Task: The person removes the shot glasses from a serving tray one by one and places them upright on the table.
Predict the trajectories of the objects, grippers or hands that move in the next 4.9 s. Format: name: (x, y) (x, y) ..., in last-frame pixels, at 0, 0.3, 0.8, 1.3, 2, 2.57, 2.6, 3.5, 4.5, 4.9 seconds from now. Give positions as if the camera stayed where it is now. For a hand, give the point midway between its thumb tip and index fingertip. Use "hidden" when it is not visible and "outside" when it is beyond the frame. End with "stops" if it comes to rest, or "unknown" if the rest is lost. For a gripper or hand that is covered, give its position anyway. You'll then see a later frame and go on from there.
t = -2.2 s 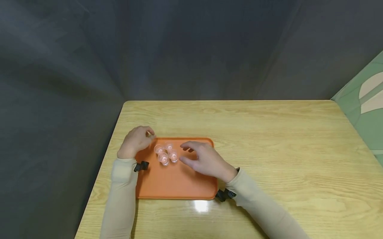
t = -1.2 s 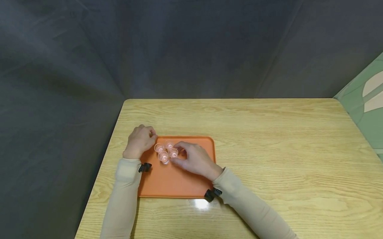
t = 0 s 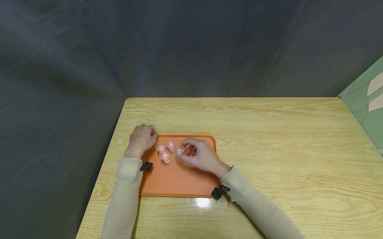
clear shot glass: (180, 151) (187, 148) (202, 146) (219, 143) (253, 135) (274, 134) stops
right hand: (183, 152) (189, 149) (206, 145) (223, 141) (258, 133) (280, 132) (281, 132) (281, 133) (280, 119) (255, 119)

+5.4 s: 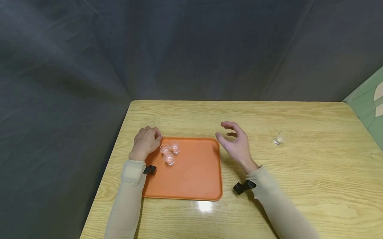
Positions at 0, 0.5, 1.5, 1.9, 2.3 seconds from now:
right hand: (224, 129) (194, 142) (177, 146) stops

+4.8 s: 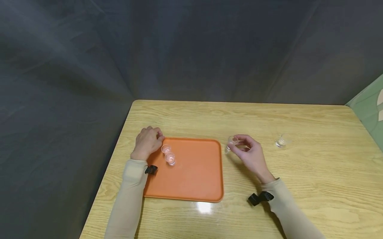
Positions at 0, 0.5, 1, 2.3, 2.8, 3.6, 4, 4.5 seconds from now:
clear shot glass: (231, 143) (250, 144) (261, 146) stops
right hand: (235, 141) (255, 142) (267, 144) (270, 141) (255, 139) (204, 150) (185, 158) (174, 157)

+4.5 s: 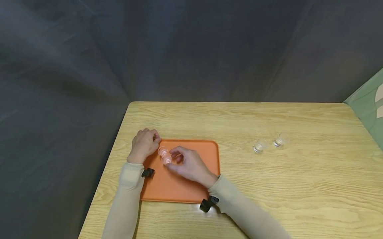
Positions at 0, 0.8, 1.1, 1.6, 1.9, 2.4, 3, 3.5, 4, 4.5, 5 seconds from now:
clear shot glass: (167, 160) (167, 161) (167, 161) (169, 159) (174, 157) (181, 155) (199, 152) (212, 150) (224, 146) (245, 141) (274, 140)
right hand: (172, 160) (170, 161) (170, 163) (172, 161) (176, 158) (184, 154) (202, 151) (216, 148) (229, 144) (250, 140) (280, 138)

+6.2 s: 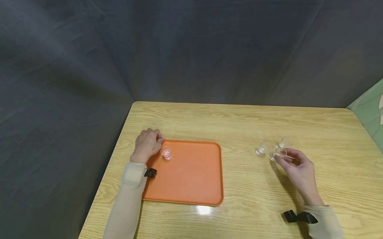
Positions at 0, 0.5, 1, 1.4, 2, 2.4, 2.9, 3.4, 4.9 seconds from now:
clear shot glass: (166, 153) (166, 153) (166, 153) (166, 153) (166, 153) (166, 153) (166, 153) (165, 153) (182, 149)
right hand: (283, 154) (288, 150) (277, 144) (246, 141) (194, 151) (175, 153) (169, 153) (168, 154) (184, 149)

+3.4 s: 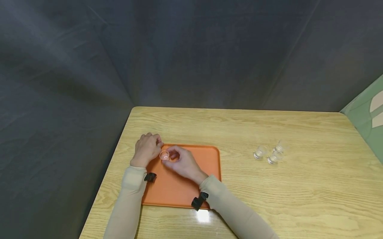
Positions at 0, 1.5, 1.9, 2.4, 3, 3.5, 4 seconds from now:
clear shot glass: (165, 157) (181, 152) (191, 149) (207, 148) (227, 146) (250, 146) (276, 145)
right hand: (168, 158) (183, 152) (194, 149) (211, 147) (231, 144) (256, 145) (283, 144)

